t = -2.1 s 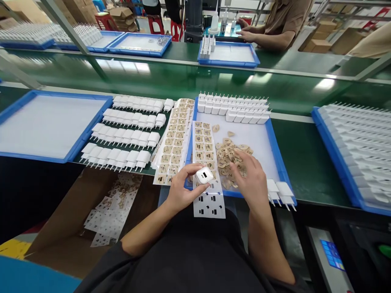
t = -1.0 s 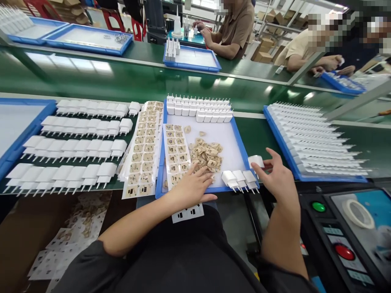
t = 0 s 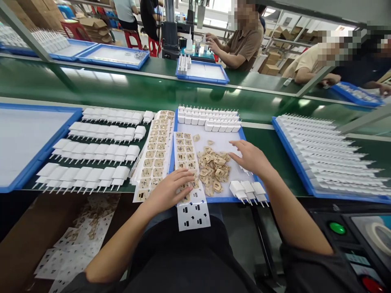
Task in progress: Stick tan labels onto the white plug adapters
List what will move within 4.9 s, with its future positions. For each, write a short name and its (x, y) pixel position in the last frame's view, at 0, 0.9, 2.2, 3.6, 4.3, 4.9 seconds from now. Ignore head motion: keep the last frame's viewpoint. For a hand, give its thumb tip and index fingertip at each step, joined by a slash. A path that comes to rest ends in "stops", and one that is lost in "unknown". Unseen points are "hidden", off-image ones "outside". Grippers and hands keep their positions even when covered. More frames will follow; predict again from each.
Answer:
white plug adapter: (209, 126) (194, 173) (180, 188) (182, 184) (182, 186) (185, 189)
partly used tan label sheet: (189, 177) (181, 172) (181, 172) (184, 171) stops
tan label: hidden hidden hidden (208, 182) (189, 191) (186, 190)
left hand: (192, 188)/(196, 180) (185, 190)/(191, 175) (183, 194)/(181, 191) (185, 193)/(185, 180) (185, 195)/(185, 176) (189, 197)/(189, 178)
right hand: (230, 152)/(228, 144) (201, 180)/(198, 167) (189, 205)/(190, 194) (209, 181)/(208, 181) (197, 186)/(197, 185) (192, 184)/(194, 184)

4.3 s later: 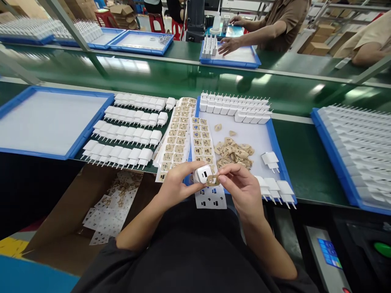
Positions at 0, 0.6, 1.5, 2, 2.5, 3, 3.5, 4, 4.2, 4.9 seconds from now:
white plug adapter: (203, 174) (206, 177) (206, 177) (205, 178) (207, 177) (205, 178) (201, 172) (228, 166) (264, 157) (264, 157)
left hand: (206, 182)/(207, 165) (210, 186)/(211, 167) (209, 184)/(212, 167) (208, 185)/(212, 169) (206, 179)/(210, 170) (205, 181)/(208, 169) (205, 180)/(203, 164) (213, 180)/(213, 162) (206, 175)/(207, 157) (201, 174)/(203, 159)
right hand: (220, 175)/(220, 175) (216, 173)/(217, 173) (210, 173)/(213, 172) (215, 170)/(219, 168) (209, 176)/(211, 173) (210, 178)/(208, 172) (228, 164)/(226, 159) (226, 175)/(231, 160) (259, 160)/(267, 155) (250, 120)/(250, 109)

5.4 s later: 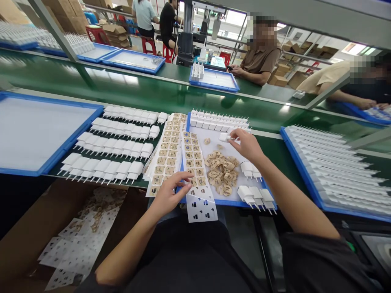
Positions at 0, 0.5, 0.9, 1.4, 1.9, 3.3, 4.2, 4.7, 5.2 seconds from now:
white plug adapter: (225, 138) (195, 181) (194, 169) (200, 168) (200, 169) (207, 184) stops
partly used tan label sheet: (196, 173) (196, 173) (196, 173) (198, 181) (197, 182) (196, 169) stops
left hand: (190, 183)/(194, 177) (202, 190)/(202, 176) (198, 170)/(195, 171) (204, 167)/(197, 172) (204, 166)/(197, 171) (206, 192)/(207, 175) (205, 190)/(207, 177) (204, 189)/(204, 180) (203, 188)/(203, 182)
right hand: (231, 142)/(230, 139) (203, 205)/(195, 207) (206, 181)/(206, 176) (204, 180)/(204, 178) (208, 182)/(207, 184) (215, 180)/(216, 180) (211, 181)/(214, 180) (211, 182)/(210, 176) (209, 181)/(209, 179)

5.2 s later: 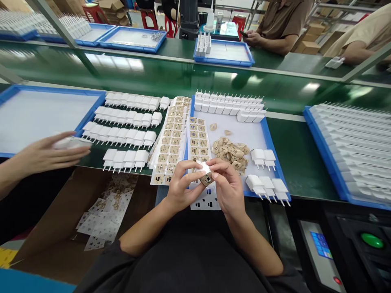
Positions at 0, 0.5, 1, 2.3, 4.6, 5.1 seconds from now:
white plug adapter: (206, 174) (206, 171) (190, 166) (256, 134) stops
tan label: (207, 179) (203, 173) (246, 139) hidden hidden hidden
left hand: (206, 179)/(205, 174) (209, 181)/(203, 167) (189, 174)/(185, 159) (63, 159)/(62, 155) unknown
right hand: (212, 172)/(212, 169) (211, 179)/(207, 177) (251, 136)/(249, 136) (248, 129)/(260, 126) unknown

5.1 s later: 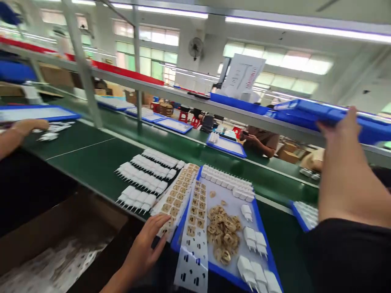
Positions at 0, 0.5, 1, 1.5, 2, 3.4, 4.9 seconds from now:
long row of white adapters: (141, 178) (141, 178) (141, 178) (147, 177) (129, 171) (105, 155) (105, 155)
left hand: (163, 232)/(170, 218) (147, 206)/(143, 195) (151, 197)/(140, 182) (127, 169)/(125, 163) (110, 161)/(108, 155) (141, 164)/(141, 154) (90, 138)/(94, 138)

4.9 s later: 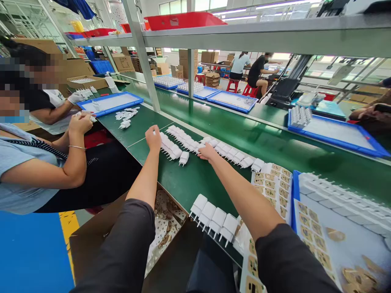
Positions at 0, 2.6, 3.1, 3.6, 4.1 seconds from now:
long row of white adapters: (231, 153) (206, 138) stops
left hand: (156, 128)/(158, 127) (153, 136)/(155, 135) stops

